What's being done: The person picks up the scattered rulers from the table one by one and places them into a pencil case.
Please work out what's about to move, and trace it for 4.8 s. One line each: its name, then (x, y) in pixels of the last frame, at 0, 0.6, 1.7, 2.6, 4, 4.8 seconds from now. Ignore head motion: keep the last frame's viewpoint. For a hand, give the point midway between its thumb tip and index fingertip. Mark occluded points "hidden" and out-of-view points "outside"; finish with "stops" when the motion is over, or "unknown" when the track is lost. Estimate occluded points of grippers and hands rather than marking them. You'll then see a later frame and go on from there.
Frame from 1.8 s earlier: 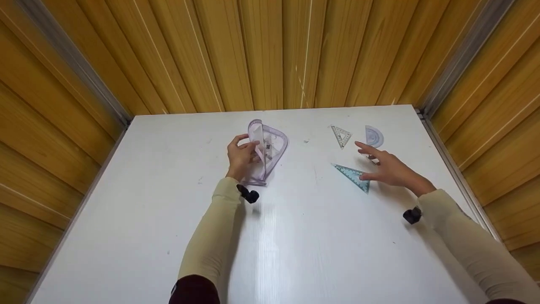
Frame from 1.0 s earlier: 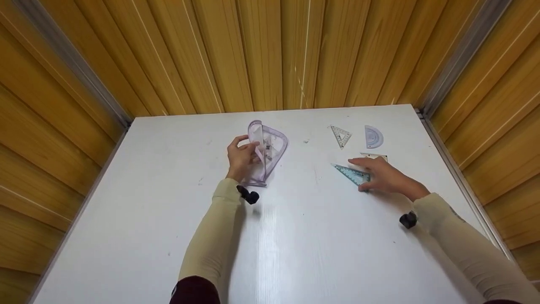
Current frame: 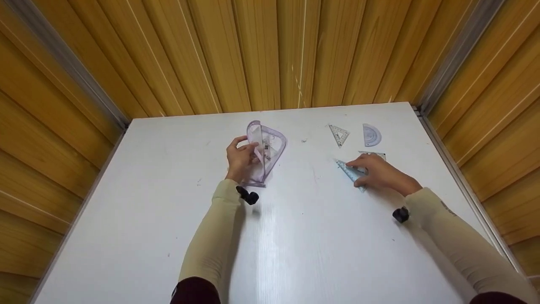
teal triangle ruler: (352, 173) (351, 174) (347, 166) (340, 156) (332, 144) (317, 138)
right hand: (355, 178) (357, 175) (354, 164) (347, 151) (340, 140) (324, 134)

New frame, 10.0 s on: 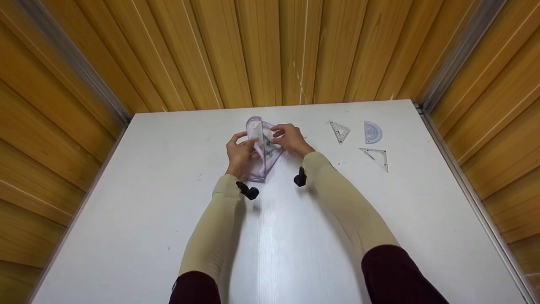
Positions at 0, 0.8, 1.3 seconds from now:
right hand: (276, 138) (286, 130) (295, 127)

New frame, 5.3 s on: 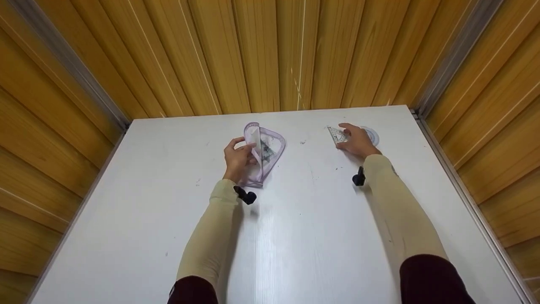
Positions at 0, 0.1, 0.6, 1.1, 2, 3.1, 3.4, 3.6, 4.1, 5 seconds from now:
small clear triangle ruler: (337, 135) (338, 135) (338, 136) (339, 138) (339, 135) (338, 134) (337, 132) (335, 132) (332, 132) (327, 131)
right hand: (343, 138) (342, 139) (342, 141) (342, 143) (344, 138) (344, 134) (344, 131) (342, 131) (339, 130) (334, 130)

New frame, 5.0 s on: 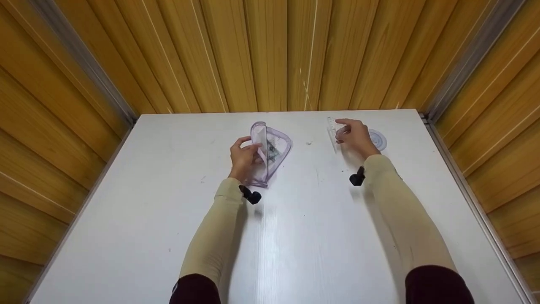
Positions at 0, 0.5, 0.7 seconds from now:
small clear triangle ruler: (334, 133) (327, 133) (323, 134)
right hand: (341, 132) (334, 131) (330, 132)

